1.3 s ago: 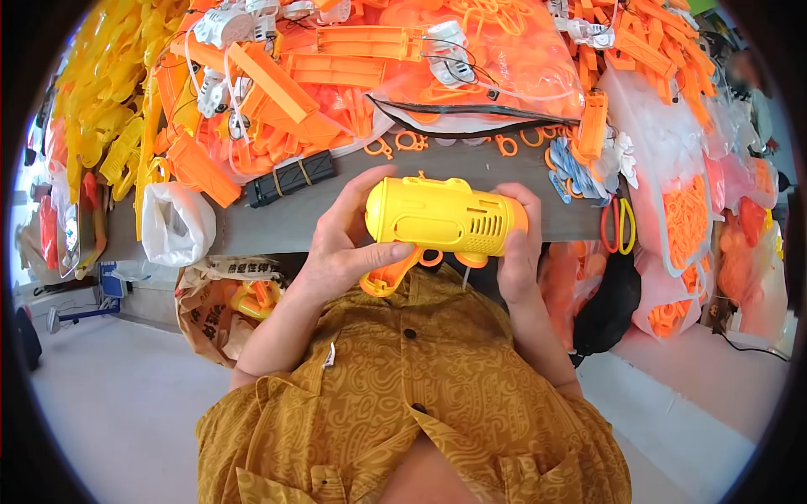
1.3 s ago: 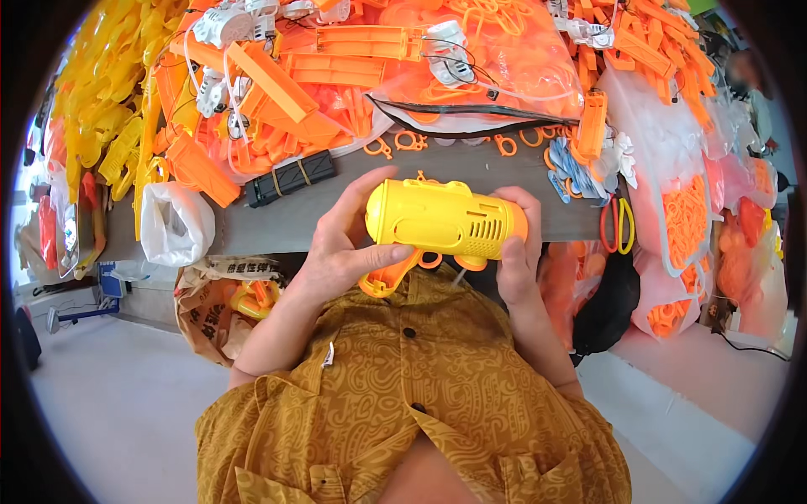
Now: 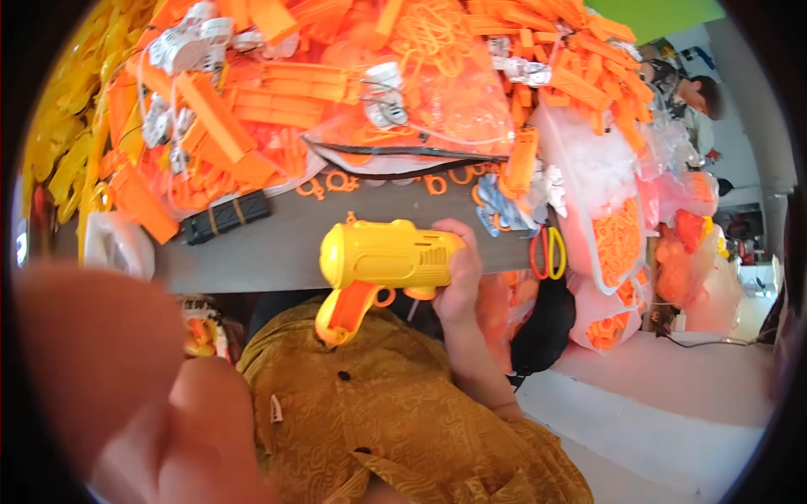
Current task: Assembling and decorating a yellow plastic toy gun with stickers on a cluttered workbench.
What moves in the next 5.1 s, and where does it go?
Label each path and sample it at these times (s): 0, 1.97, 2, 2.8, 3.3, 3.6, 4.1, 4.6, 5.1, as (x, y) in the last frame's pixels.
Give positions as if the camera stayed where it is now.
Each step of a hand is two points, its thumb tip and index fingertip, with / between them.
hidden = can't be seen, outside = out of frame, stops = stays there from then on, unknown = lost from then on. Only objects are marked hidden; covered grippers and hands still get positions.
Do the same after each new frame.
yellow toy gun with orange grip: (385, 258) (382, 257) (386, 255) (365, 270) (373, 259) (378, 255) (410, 251) stops
left hand: (117, 460)/(122, 427) (168, 287)/(179, 258) (183, 283)/(189, 258) (338, 313)/(314, 226) (325, 280)/(306, 231) (329, 280)/(313, 239) (343, 183)/(325, 179) (343, 159)/(328, 164) (238, 268)/(228, 260)
right hand: (432, 249)/(412, 222) (463, 246)/(432, 222) (467, 242)/(436, 218) (444, 260)/(425, 225) (455, 258)/(436, 228) (465, 264)/(446, 229) (492, 257)/(471, 226) (494, 253)/(472, 223) (489, 247)/(468, 219)

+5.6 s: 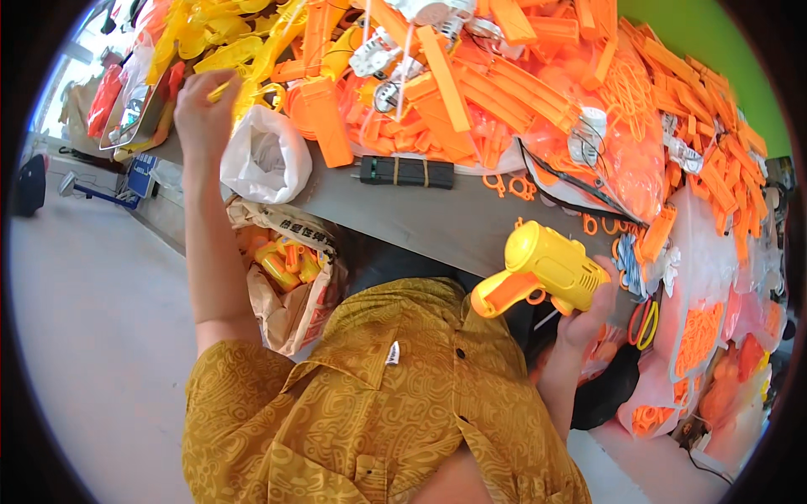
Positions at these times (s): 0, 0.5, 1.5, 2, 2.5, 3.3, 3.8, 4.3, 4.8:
yellow toy gun with orange grip: (550, 265) (549, 267) (553, 260) (536, 270) (519, 297) (477, 382) (516, 284) stops
round orange end cap: hidden hidden (350, 118) (470, 232) (458, 271) (409, 375) (465, 265) stops
yellow plastic gun shell half: (246, 91) (230, 114) stops
left hand: (236, 81)/(232, 74) (310, 99)/(300, 81) (323, 107)/(313, 98) (481, 221)/(500, 188) (478, 305)/(496, 233) (499, 321)/(522, 326) (499, 183)/(484, 168) (487, 163)/(486, 162) (478, 166)/(497, 159)
right hand: (611, 286)/(598, 258) (612, 285)/(598, 258) (619, 285)/(604, 256) (608, 316)/(606, 270) (576, 336)/(578, 286) (527, 433)/(535, 387) (579, 286)/(566, 266) stops

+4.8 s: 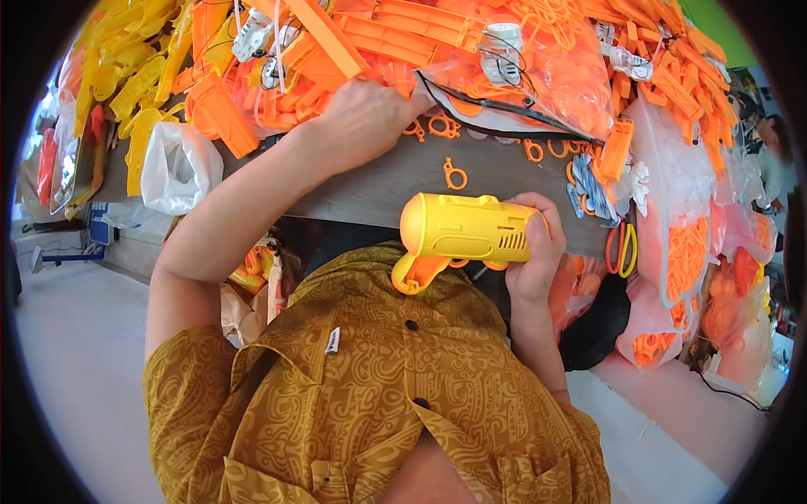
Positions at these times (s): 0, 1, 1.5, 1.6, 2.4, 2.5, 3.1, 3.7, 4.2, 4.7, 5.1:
yellow toy gun with orange grip: (465, 231) (452, 228) (445, 233) (447, 228) (456, 170) (459, 167) (460, 166) (461, 165) (463, 165) (452, 164) (456, 158)
round orange end cap: (406, 222) (390, 250) (393, 216) (394, 210) (398, 164) stops
orange oval plastic loop: hidden hidden hidden hidden (489, 91) (489, 91) (489, 91) (485, 88) (489, 106) (460, 150) (431, 184)
white motor wired to orange battery holder: (501, 54) (501, 54) (501, 54) (501, 54) (501, 54) (501, 54) (502, 48) (498, 51) (503, 77) (499, 87) (499, 87)
left hand: (392, 116)/(413, 104) (430, 219)/(447, 187) (436, 259)/(446, 190) (438, 258)/(448, 185) (431, 194)/(419, 137) (430, 190)/(419, 133) unknown
right hand: (537, 216)/(520, 198) (492, 192)/(492, 183) (487, 189)/(478, 189) (495, 182)/(481, 186) (518, 151)/(520, 153) (535, 148)/(541, 148) (518, 101)/(512, 88) (513, 102)/(503, 92) (511, 117)/(513, 114) (479, 155)/(477, 153) (449, 200)/(450, 198)

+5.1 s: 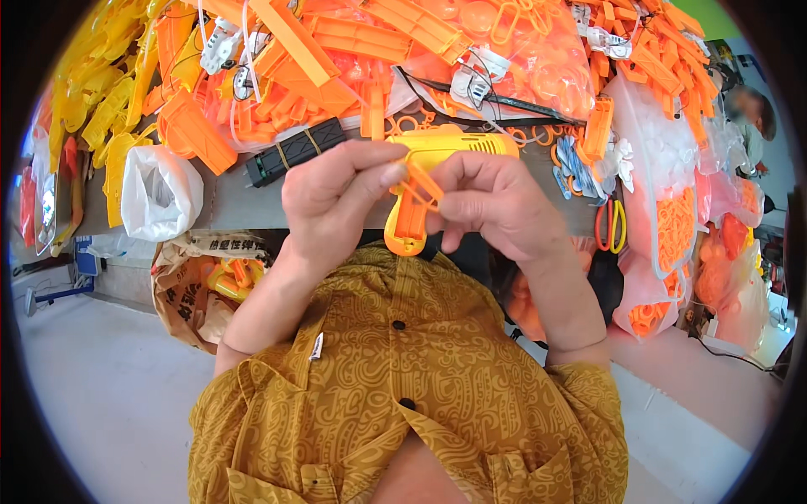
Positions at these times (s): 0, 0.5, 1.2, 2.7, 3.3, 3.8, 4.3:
orange oval plastic loop: (419, 184) (322, 182) hidden (436, 223) (402, 215) (395, 206) (370, 218)
blue and white oval sticker: hidden hidden hidden (526, 206) (454, 215) (447, 215) (487, 164)
left hand: (394, 167)/(395, 156) (312, 140)/(316, 151) (396, 157)/(383, 138) (468, 235)/(468, 217) (439, 220)/(427, 228) (435, 214)/(423, 221) (380, 212)/(388, 187)
right hand: (438, 198)/(439, 195) (454, 177)/(449, 146) (443, 175)/(428, 154) (527, 195)/(530, 181) (461, 236)/(473, 217) (454, 233)/(460, 218) (498, 176)/(505, 140)

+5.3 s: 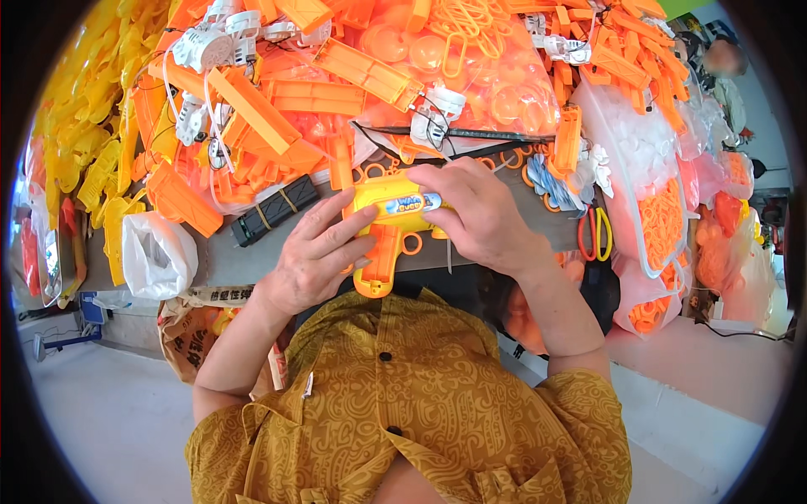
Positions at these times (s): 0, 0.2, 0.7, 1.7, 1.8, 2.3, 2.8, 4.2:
round orange end cap: (348, 208) (348, 203) (349, 208) (346, 217) (346, 220) (348, 221) (349, 227) (348, 229)
blue and white oval sticker: (410, 204) (403, 201) (402, 203) (398, 214) (398, 213) (399, 220) stops
right hand: (430, 212)/(415, 175) (422, 210)/(410, 168) (418, 213)/(408, 163) (411, 220)/(405, 183) (411, 222)/(406, 186) (410, 232)/(408, 198) (415, 231)/(415, 201) (415, 227)/(415, 200)

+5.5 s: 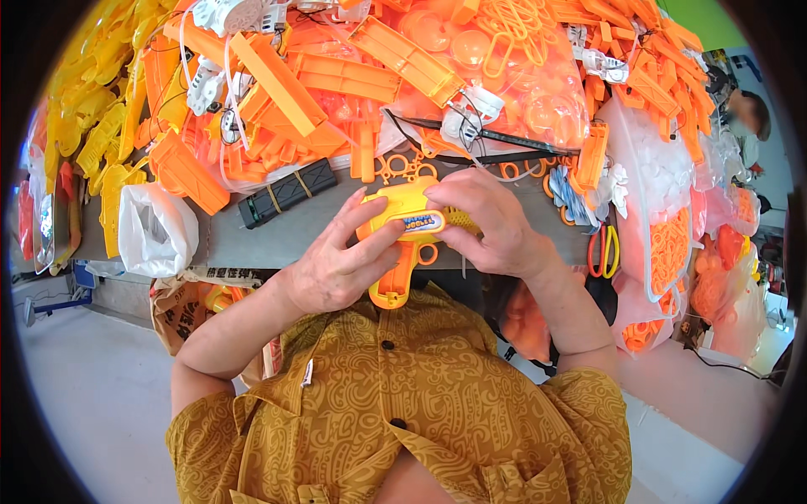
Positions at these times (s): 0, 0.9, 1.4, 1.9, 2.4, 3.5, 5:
yellow toy gun with orange grip: (415, 213) (414, 214) (416, 212) (415, 211) (416, 214) (417, 214) (466, 211)
round orange end cap: (362, 223) (361, 223) (361, 221) (360, 221) (361, 224) (358, 226) (507, 207)
left hand: (376, 265)/(391, 251) (375, 267)/(389, 250) (374, 265)/(388, 248) (374, 262)/(388, 247) (375, 265)/(389, 248) (372, 265)/(387, 249) (330, 232)/(344, 218)
right hand: (437, 228)/(432, 192) (436, 233)/(430, 194) (441, 237)/(450, 201) (441, 233)/(451, 198) (438, 236)/(447, 206) (445, 251)/(438, 216) (393, 248)/(378, 225)

